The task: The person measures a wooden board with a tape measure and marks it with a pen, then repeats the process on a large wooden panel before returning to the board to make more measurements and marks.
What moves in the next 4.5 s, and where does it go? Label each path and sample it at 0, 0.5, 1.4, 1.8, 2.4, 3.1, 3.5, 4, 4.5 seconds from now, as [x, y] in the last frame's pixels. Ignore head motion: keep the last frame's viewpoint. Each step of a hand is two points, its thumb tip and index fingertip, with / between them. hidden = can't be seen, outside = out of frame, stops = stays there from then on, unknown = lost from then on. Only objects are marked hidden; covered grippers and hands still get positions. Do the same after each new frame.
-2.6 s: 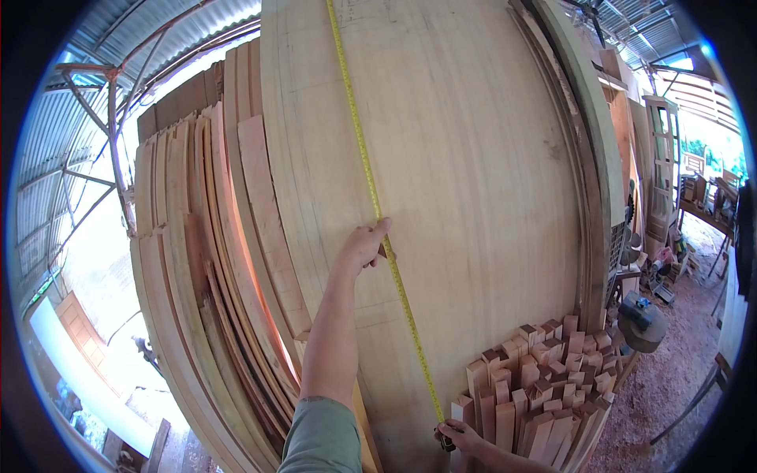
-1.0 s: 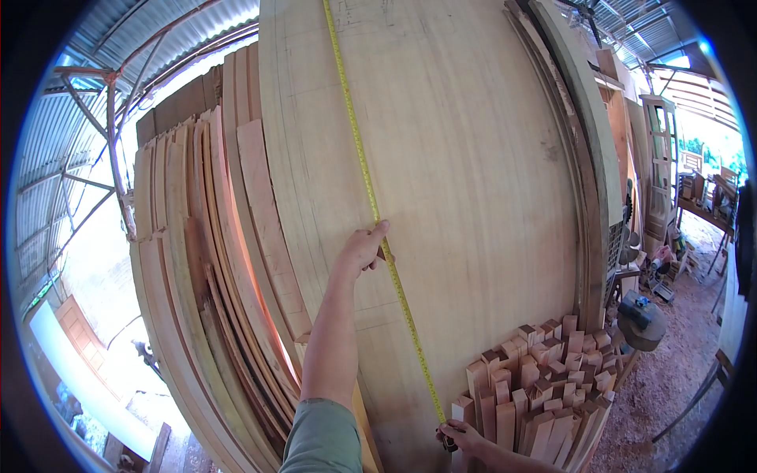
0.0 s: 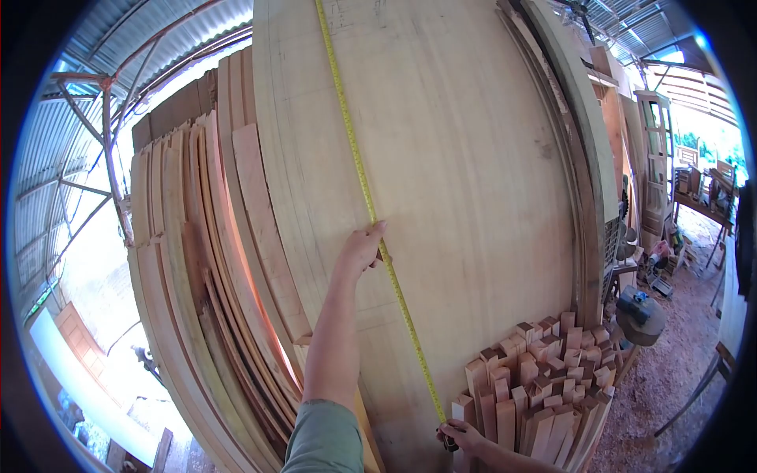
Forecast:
yellow and black tape measure: [448, 441] [448, 442] [443, 447] [457, 454] outside hidden hidden hidden hidden
black pen: hidden hidden [458, 435] [472, 442] outside hidden hidden hidden hidden
left hand: [384, 223]/[378, 250] [382, 224]/[379, 249] [400, 244]/[403, 264] [421, 214]/[425, 242] [622, 404]/[612, 414] unknown
right hand: [442, 426]/[438, 432] [443, 427]/[438, 433] [445, 433]/[440, 438] [458, 437]/[450, 441] outside unknown

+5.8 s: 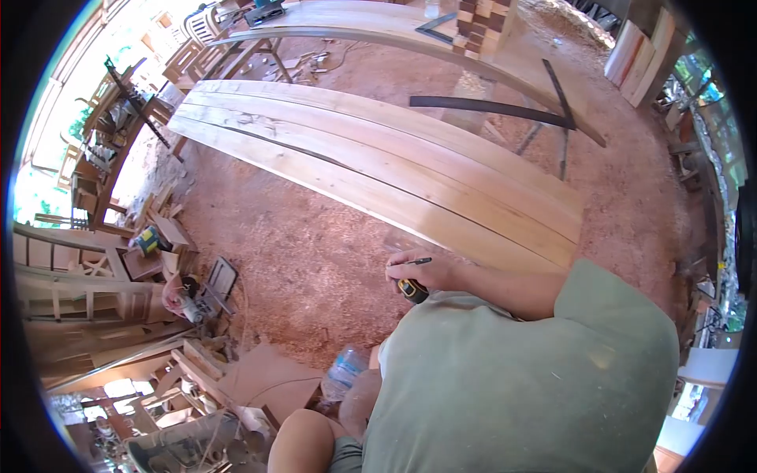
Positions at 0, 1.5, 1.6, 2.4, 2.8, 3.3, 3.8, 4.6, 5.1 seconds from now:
yellow and black tape measure: [412, 290] [342, 195] [347, 193] [358, 185] [341, 184] [256, 179] [234, 164] [184, 131] [179, 128]
black pen: [413, 261] [363, 195] [367, 195] [572, 296] [566, 301] [471, 215] [418, 177] [305, 126] [223, 140]
left hand: outside/[226, 444] [310, 157]/[332, 143] [341, 177]/[360, 155] [369, 194]/[351, 191] [352, 192]/[340, 184] [268, 183]/[260, 179] [239, 167]/[232, 167] [189, 134]/[186, 132] [182, 130]/[180, 129]
right hand: [389, 272]/[389, 280] [346, 173]/[341, 178] [353, 170]/[347, 174] [574, 284]/[575, 292] [567, 288]/[568, 292] [485, 214]/[495, 210] [414, 169]/[431, 179] [306, 116]/[318, 114] [225, 131]/[234, 128]

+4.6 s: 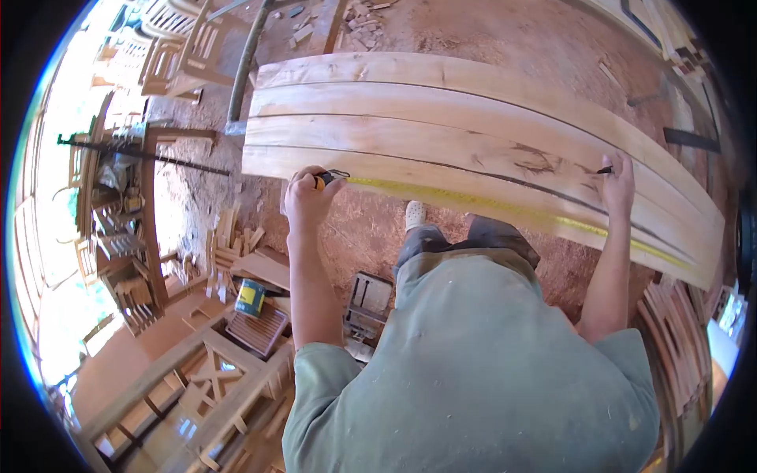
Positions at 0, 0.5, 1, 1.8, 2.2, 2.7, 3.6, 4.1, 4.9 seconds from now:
yellow and black tape measure: [318, 181] [290, 173] [292, 175] stops
black pen: [606, 170] [540, 227] [454, 217] [392, 210] [391, 214] [387, 213] [388, 212] [387, 212] [536, 207]
left hand: [340, 183]/[323, 180] [301, 175]/[291, 175] [303, 176]/[291, 181] [304, 174]/[293, 177] stops
right hand: [609, 157]/[619, 156] [529, 202]/[532, 189] [431, 196]/[431, 189] [366, 191]/[378, 193] [367, 191]/[378, 195] [367, 191]/[377, 195] [367, 190]/[376, 194] [366, 192]/[376, 195] [523, 162]/[524, 163]

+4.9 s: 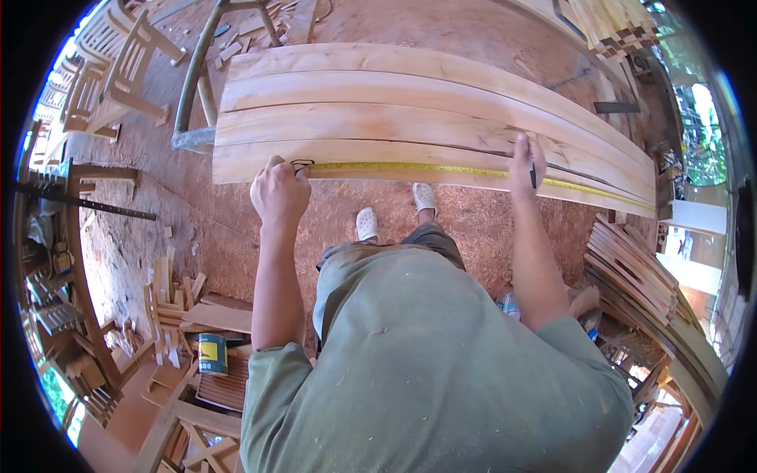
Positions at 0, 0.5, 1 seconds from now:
right hand: [518, 138]/[514, 140] [538, 150]/[547, 145] [536, 163]/[544, 150]

